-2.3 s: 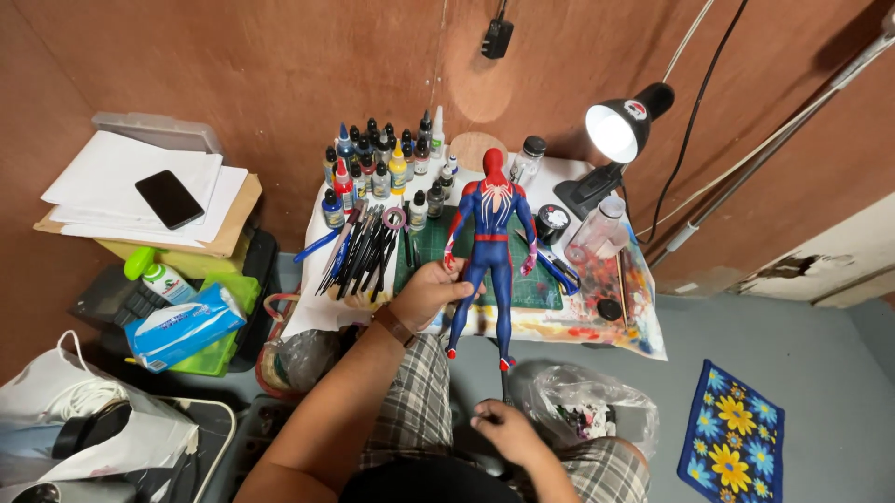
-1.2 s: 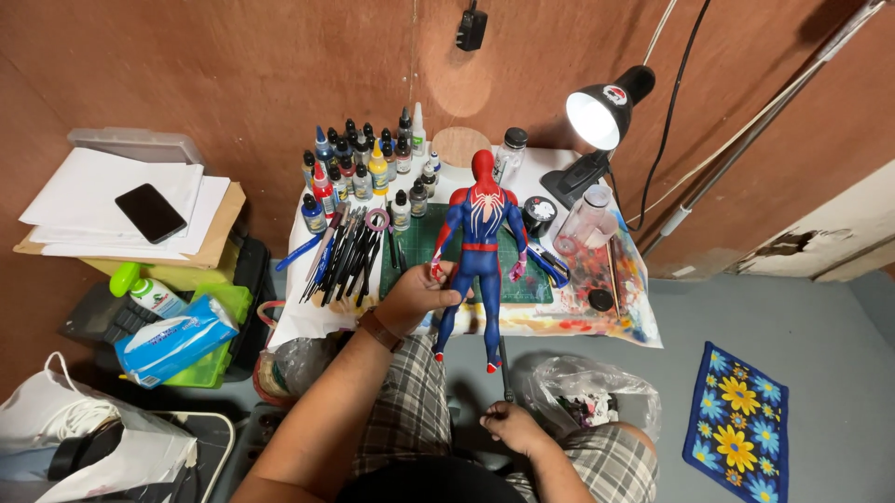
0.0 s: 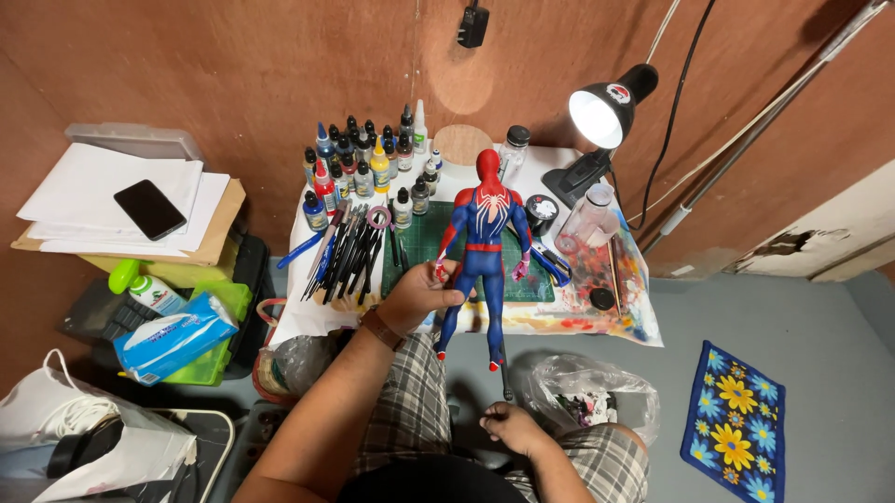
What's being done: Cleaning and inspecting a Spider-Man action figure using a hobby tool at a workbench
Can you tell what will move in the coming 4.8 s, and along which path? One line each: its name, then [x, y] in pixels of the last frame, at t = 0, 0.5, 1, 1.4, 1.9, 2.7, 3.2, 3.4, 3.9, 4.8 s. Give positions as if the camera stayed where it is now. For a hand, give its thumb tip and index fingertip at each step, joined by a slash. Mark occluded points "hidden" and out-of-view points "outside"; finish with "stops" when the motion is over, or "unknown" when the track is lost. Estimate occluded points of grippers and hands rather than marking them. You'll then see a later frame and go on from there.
Spider-Man action figure: [484, 256] [485, 257] [501, 285] [535, 302] [559, 316] [554, 320] [545, 318] [543, 318] [533, 310] [518, 187]
left hand: [464, 298]/[470, 284] [464, 299]/[470, 282] [481, 330]/[465, 322] [505, 351]/[516, 318] [537, 376]/[526, 341] [512, 371]/[502, 358] [519, 374]/[502, 355] [518, 370]/[504, 351] [527, 358]/[502, 347] [433, 280]/[431, 266]
right hand: [480, 422]/[484, 418] [483, 422]/[487, 419] [487, 437]/[480, 432] [500, 382]/[518, 351] [520, 370]/[520, 353] [563, 411]/[534, 397] [558, 407]/[528, 389] [555, 402]/[527, 383] [541, 380]/[524, 362] [507, 236]/[506, 223]

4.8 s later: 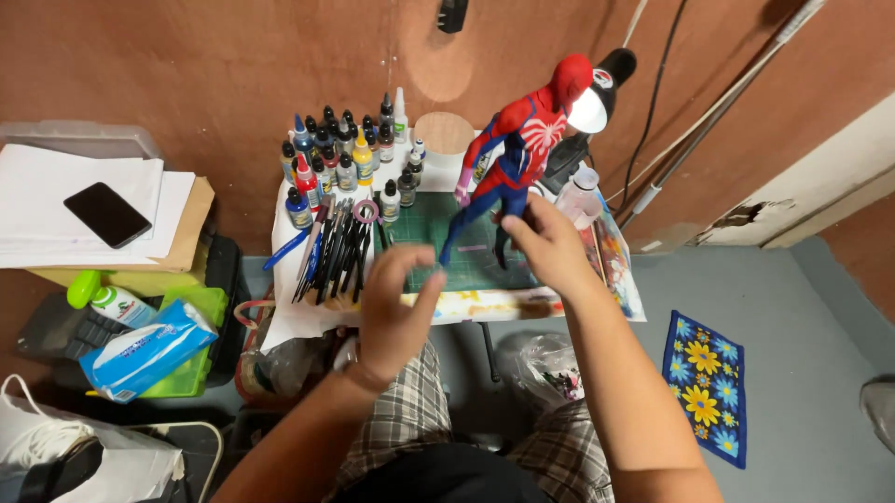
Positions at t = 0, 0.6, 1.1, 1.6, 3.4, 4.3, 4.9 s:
Spider-Man action figure: [513, 170] [466, 143] stops
left hand: [440, 269]/[436, 255] [430, 399]/[432, 395] [430, 393]/[431, 387] [429, 390]/[432, 385] [447, 385]/[449, 381] [423, 378]/[435, 354] [435, 371]/[434, 346]
right hand: [506, 220]/[505, 207] [464, 175]/[462, 169] [458, 173]/[455, 167] [460, 179]/[457, 163] [518, 470]/[491, 471] [471, 396]/[470, 403] [480, 419]/[466, 424]

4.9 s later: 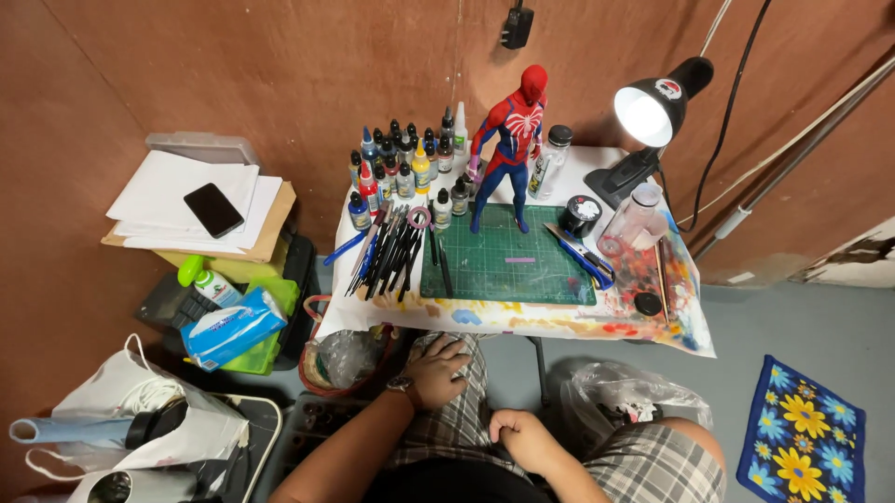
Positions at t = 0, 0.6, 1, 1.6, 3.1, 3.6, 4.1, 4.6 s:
blue utility knife: [580, 256] [580, 256] [580, 256] [580, 256] [580, 256] [573, 274] [582, 289] [574, 287]
left hand: [466, 382]/[470, 357] [491, 412]/[484, 413] [528, 433]/[518, 429] [499, 391]/[492, 387] [499, 385]/[489, 388] [502, 384]/[500, 387] [532, 281]/[523, 247] [534, 275]/[528, 249]
right hand: [510, 438]/[494, 441] [517, 431]/[509, 430] [513, 433]/[512, 432] [511, 432]/[501, 422] [579, 260]/[585, 245] [576, 266]/[574, 241] [582, 281]/[575, 255] [579, 277]/[570, 256]

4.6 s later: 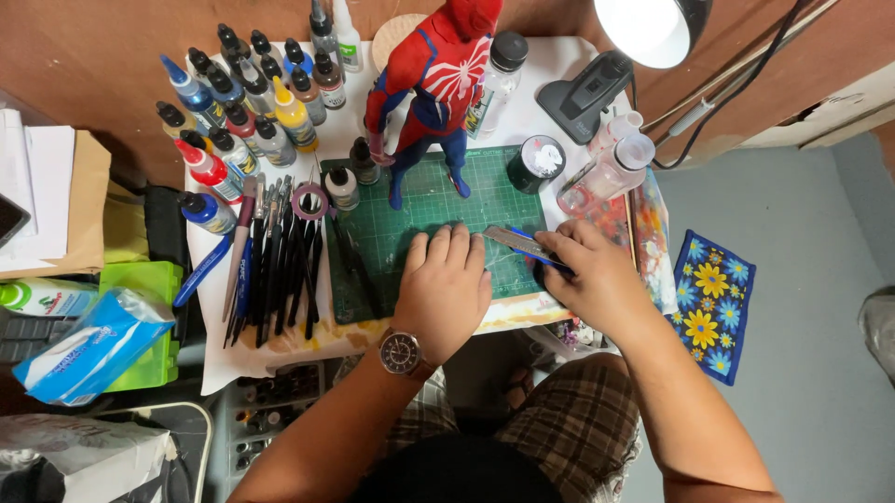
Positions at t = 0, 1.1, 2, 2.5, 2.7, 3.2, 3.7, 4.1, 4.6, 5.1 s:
blue utility knife: [531, 247] [528, 248] [525, 246] [524, 245] [524, 246] [527, 242] [540, 226] [542, 218] [538, 222] [532, 224]
left hand: [490, 274]/[478, 238] [483, 267]/[478, 236] [474, 266]/[479, 239] [473, 267]/[479, 238] [474, 267]/[481, 240] [470, 262]/[474, 232] [459, 252]/[455, 219] [414, 194]/[336, 151] [441, 163]/[379, 60] [453, 147]/[391, 34]
right hand: [546, 268]/[534, 241] [543, 264]/[535, 236] [543, 264]/[535, 237] [542, 267]/[534, 238] [543, 266]/[536, 238] [548, 267]/[544, 235] [545, 256]/[559, 225] stops

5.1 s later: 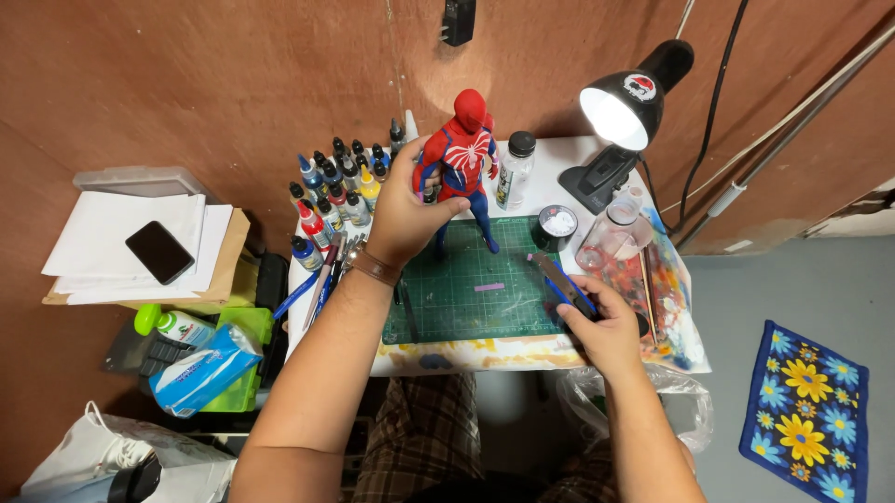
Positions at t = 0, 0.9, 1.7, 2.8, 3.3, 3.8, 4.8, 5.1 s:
Spider-Man action figure: [460, 182] [463, 225] [544, 290] [456, 338] [399, 383] [391, 386] [428, 371] [424, 376]
blue utility knife: [564, 285] [610, 317] [608, 375] [602, 443] [532, 487] [510, 501] [556, 463] [551, 462]
left hand: [473, 201]/[435, 134] [477, 248]/[444, 171] [540, 327]/[510, 219] [434, 370]/[465, 323] [373, 445]/[434, 392] [385, 440]/[425, 397] [403, 408]/[429, 352] [406, 407]/[428, 359]
right hand: [559, 307]/[576, 274] [576, 322]/[593, 315] [551, 357]/[588, 368] [588, 465]/[606, 427] outside/[535, 460] outside/[523, 462] [547, 485]/[559, 427] [541, 484]/[553, 428]

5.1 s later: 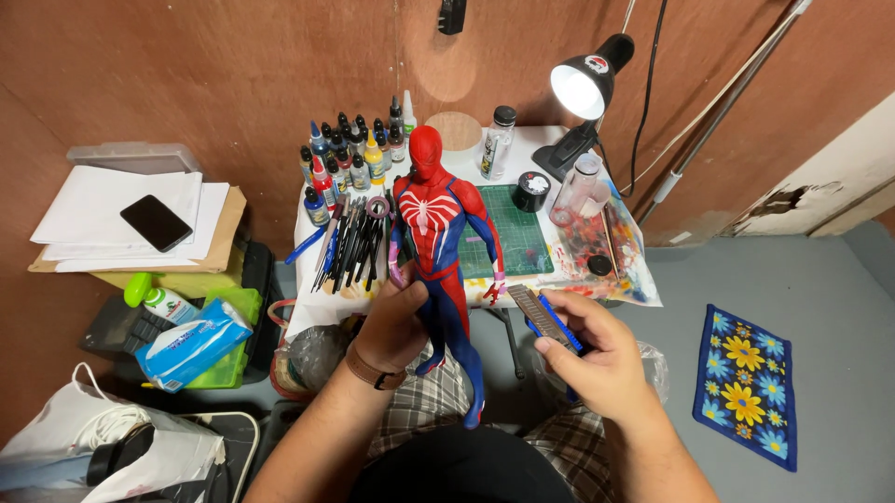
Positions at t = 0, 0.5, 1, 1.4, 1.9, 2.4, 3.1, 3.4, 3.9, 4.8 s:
left hand: [430, 285]/[445, 254] [424, 290]/[443, 248] [428, 288]/[443, 249] [427, 288]/[442, 250] [427, 289]/[440, 254] [429, 290]/[439, 265] [433, 298]/[441, 260] [432, 301]/[442, 262] [434, 304]/[442, 256] [443, 305]/[437, 262]

